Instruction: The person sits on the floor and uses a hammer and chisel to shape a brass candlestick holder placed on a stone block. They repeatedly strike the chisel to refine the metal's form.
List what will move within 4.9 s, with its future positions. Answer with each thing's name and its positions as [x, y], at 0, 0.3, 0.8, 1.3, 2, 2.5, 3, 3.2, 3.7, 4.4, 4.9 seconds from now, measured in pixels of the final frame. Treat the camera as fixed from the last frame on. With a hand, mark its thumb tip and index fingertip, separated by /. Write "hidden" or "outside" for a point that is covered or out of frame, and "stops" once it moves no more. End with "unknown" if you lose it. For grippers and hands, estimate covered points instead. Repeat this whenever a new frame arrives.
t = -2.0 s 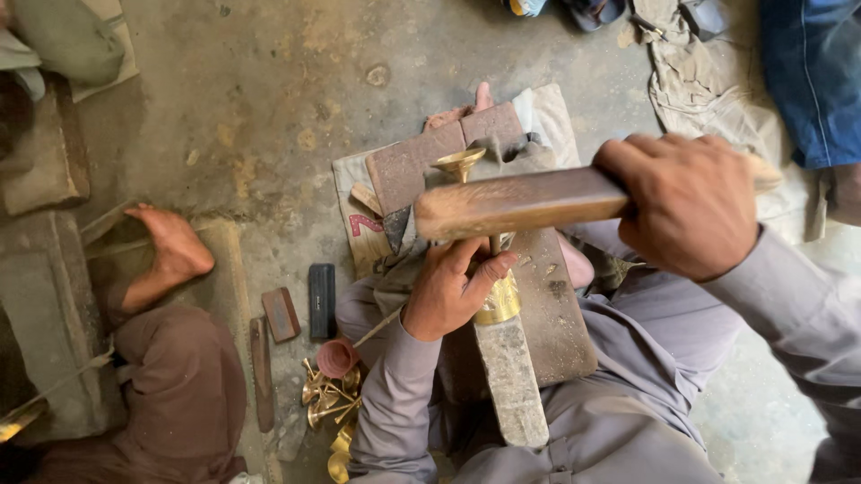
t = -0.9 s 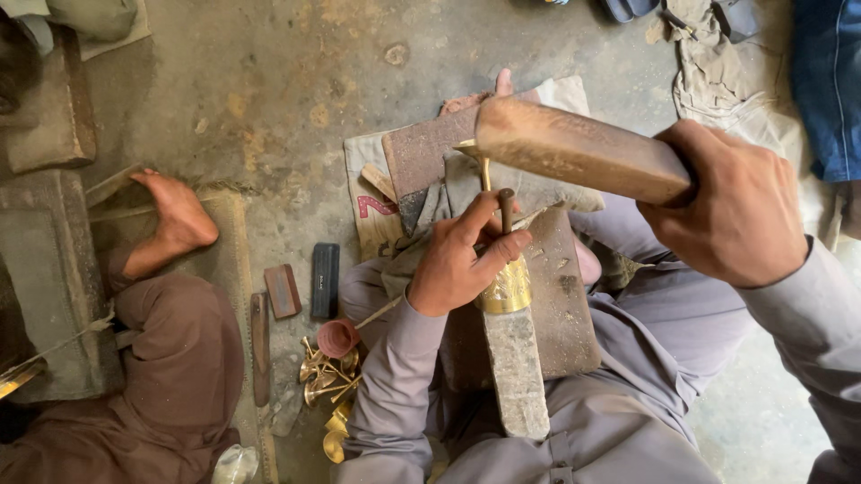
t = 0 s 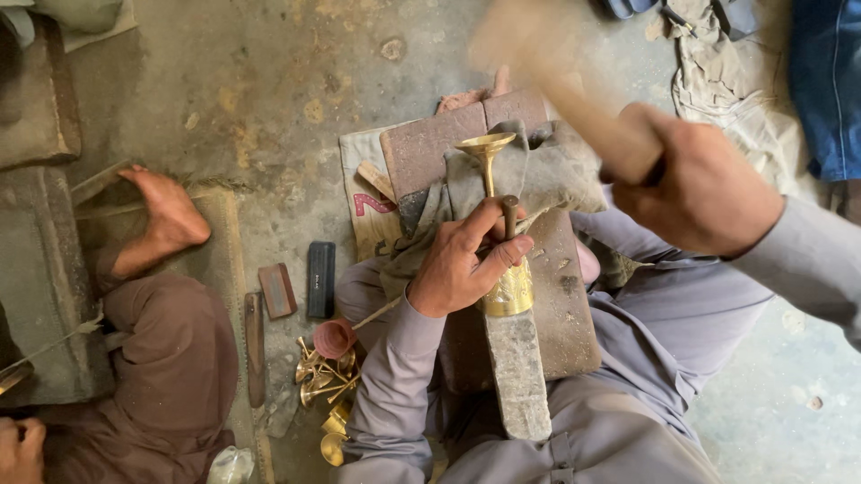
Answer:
wooden mallet stick: [605, 128] [616, 163] [598, 143] [614, 163] [607, 105] [596, 150] [603, 129] [618, 153] [617, 150] [622, 160] [644, 176]
small metal chisel: [510, 225] [505, 229] [501, 226] [499, 226] [498, 219] [494, 221] stops
left hand: [525, 241]/[518, 216] [523, 242]/[518, 215] [517, 244]/[514, 213] [514, 241]/[514, 211] [515, 235]/[509, 208] [513, 237]/[506, 208] [511, 237]/[504, 209] [511, 236]/[508, 210] [507, 237]/[505, 205] [505, 238]/[507, 205] [496, 237]/[500, 207]
right hand: [609, 173]/[611, 152] [629, 177]/[624, 154] [621, 161]/[616, 144] [618, 167]/[622, 139] [593, 195]/[602, 111] [618, 171]/[613, 111] [623, 144]/[609, 105] [629, 149]/[599, 123] [635, 153]/[617, 111] [622, 140]/[624, 129] [665, 176]/[661, 153]

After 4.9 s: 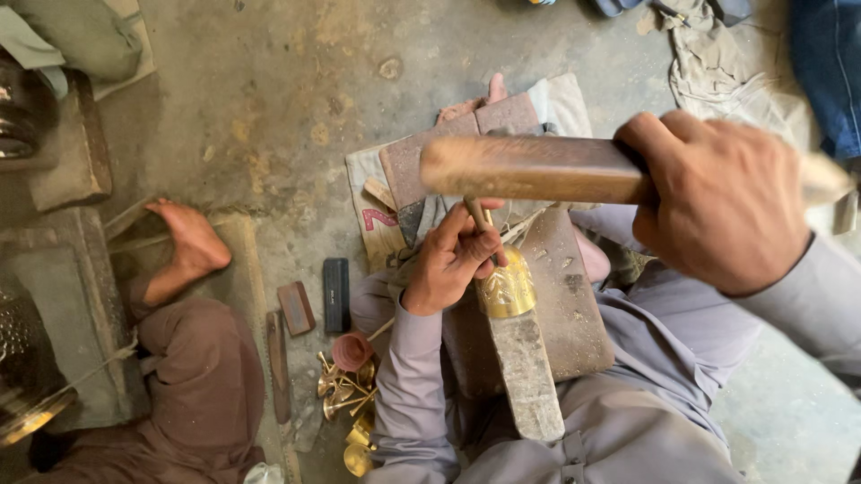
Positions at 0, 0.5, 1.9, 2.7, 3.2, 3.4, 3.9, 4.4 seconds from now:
wooden mallet stick: [626, 172] [747, 292] [733, 279] [701, 214] [690, 183] [693, 158] [659, 150] [693, 178]
small metal chisel: [484, 227] [352, 359] [477, 287] [517, 259] [482, 221] [504, 223] [516, 228] [546, 225]
left hand: [492, 239]/[496, 210] [356, 352]/[352, 343] [514, 295]/[483, 277] [541, 264]/[512, 258] [506, 235]/[484, 223] [530, 241]/[496, 229] [534, 240]/[510, 214] [558, 252]/[542, 219]
right hand: [645, 171]/[640, 150] [709, 308]/[739, 314] [708, 317]/[741, 292] [716, 213]/[711, 172] [757, 197]/[738, 158] [734, 169]/[731, 139] [706, 147]/[674, 97] [725, 201]/[695, 158]

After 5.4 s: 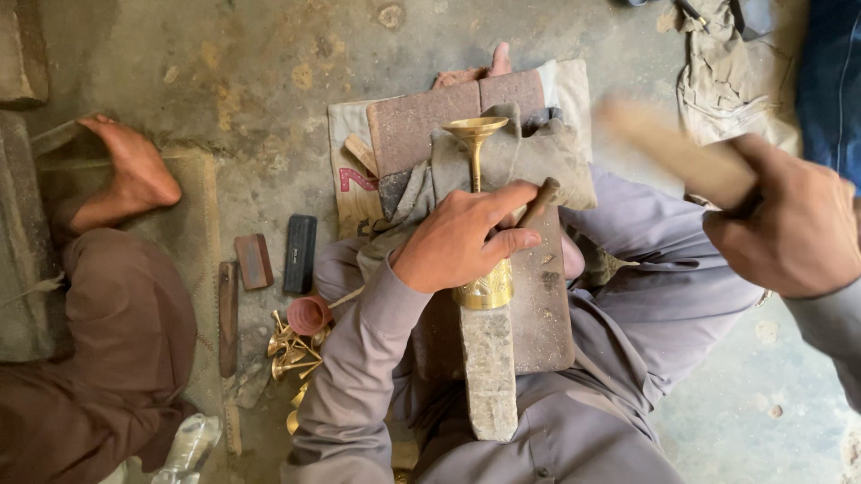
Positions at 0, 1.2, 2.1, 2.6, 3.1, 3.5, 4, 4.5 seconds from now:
wooden mallet stick: [706, 172] [701, 189] [717, 163] [696, 161] [645, 109] [644, 133] [701, 249] hidden
small metal chisel: [535, 208] [535, 216] [535, 211] [481, 216] [481, 218] [480, 218] [368, 292] [391, 324]
left hand: [542, 236]/[534, 195] [541, 246]/[534, 203] [539, 238]/[537, 195] [502, 235]/[478, 211] [501, 237]/[481, 216] [499, 235]/[484, 209] [382, 294]/[372, 282] [406, 326]/[397, 314]
right hand: [714, 208]/[700, 161] [705, 227]/[701, 183] [724, 204]/[706, 161] [755, 176]/[736, 133] [656, 140]/[634, 97] [683, 150]/[650, 114] [668, 297]/[712, 278] [507, 314]/[546, 258]

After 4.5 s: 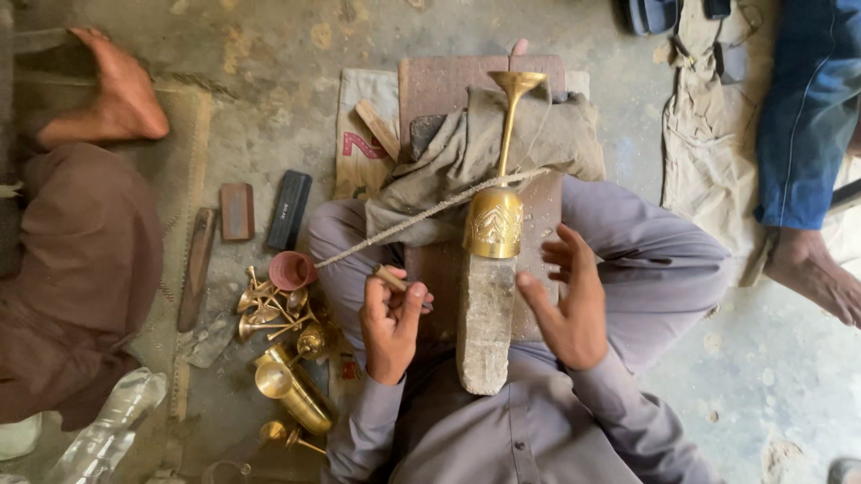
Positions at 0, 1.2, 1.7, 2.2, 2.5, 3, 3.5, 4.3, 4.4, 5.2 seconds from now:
wooden mallet stick: hidden [571, 327] [591, 328] [632, 227] [659, 217] [694, 191] [681, 175] [662, 171] [674, 153] [697, 242]
small metal chisel: [401, 286] [506, 160] [560, 175] [565, 187] [563, 184] [563, 181] [556, 183] [532, 190] [531, 187] [522, 172]
left hand: [418, 290]/[407, 278] [525, 194]/[508, 162] [552, 207]/[556, 164] [548, 215]/[552, 181] [552, 211]/[553, 177] [554, 210]/[556, 173] [550, 214]/[548, 176] [548, 209]/[520, 184] [547, 209]/[521, 184] [537, 205]/[527, 168]
right hand: [525, 281]/[565, 234] [557, 317]/[578, 310] [584, 336]/[583, 306] [637, 259]/[653, 214] [645, 247]/[673, 205] [663, 229]/[696, 207] [667, 226]/[693, 185] [695, 179]/[690, 146] [704, 181]/[703, 128] [669, 263]/[701, 253]

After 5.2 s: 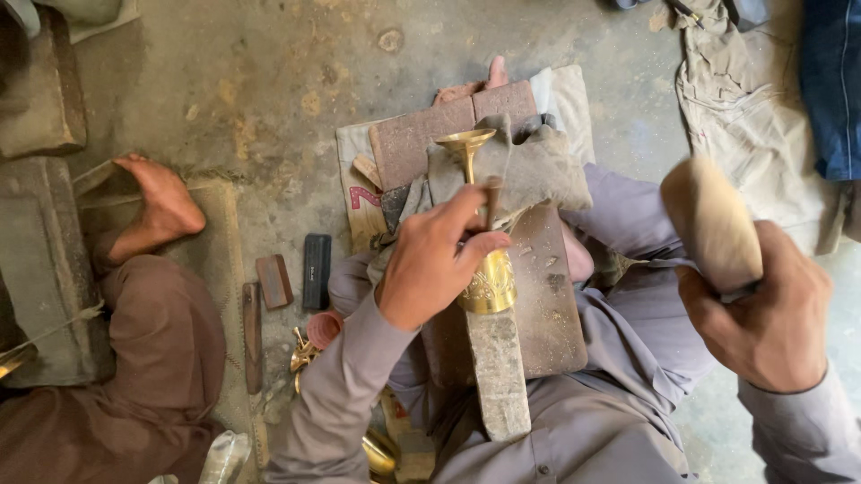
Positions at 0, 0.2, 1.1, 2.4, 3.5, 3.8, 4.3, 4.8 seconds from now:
wooden mallet stick: [722, 242] [726, 251] [664, 282] [698, 200] [643, 193] [686, 196] [745, 124] [599, 104]
small metal chisel: [490, 208] [535, 223] [549, 257] [554, 201] [541, 198] [511, 186] [518, 191] [482, 200]
left hand: [511, 240]/[495, 202] [534, 253]/[536, 207] [521, 267]/[558, 243] [536, 237]/[540, 205] [532, 232]/[529, 204] [522, 221]/[496, 196] [520, 224]/[502, 193] [501, 226]/[474, 209]
right hand: [690, 271]/[730, 255] [690, 275]/[725, 265] [664, 295]/[682, 275] [671, 264]/[695, 215] [677, 219]/[658, 173] [721, 221]/[710, 180] [697, 212]/[719, 152] [640, 151]/[623, 83]

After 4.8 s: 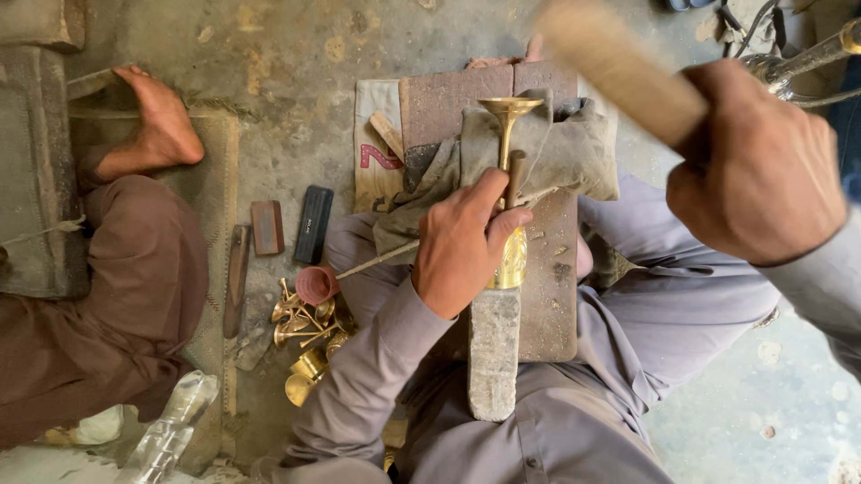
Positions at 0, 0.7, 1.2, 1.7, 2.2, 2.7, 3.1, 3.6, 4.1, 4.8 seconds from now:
wooden mallet stick: [659, 101] [592, 144] [595, 102] [678, 101] [717, 198] [747, 172] [706, 166] [700, 154] [609, 116] [560, 191]
small metal chisel: [514, 183] [482, 209] [476, 207] [505, 199] [560, 201] [531, 180] [540, 182] [544, 188] [482, 202] hidden
left hand: [529, 212]/[503, 191] [511, 217]/[489, 213] [507, 212]/[484, 220] [527, 217]/[500, 209] [554, 230]/[546, 199] [544, 215]/[523, 169] [547, 218]/[536, 174] [548, 222]/[537, 179] [509, 218]/[482, 212] [502, 239]/[478, 245]
right hand: [690, 155]/[689, 83] [632, 127]/[619, 93] [652, 135]/[625, 52] [715, 133]/[702, 87] [740, 213]/[720, 174] [767, 198]/[772, 155] [734, 182]/[720, 135] [737, 174]/[725, 126] [633, 105]/[628, 95] [581, 167]/[577, 123]

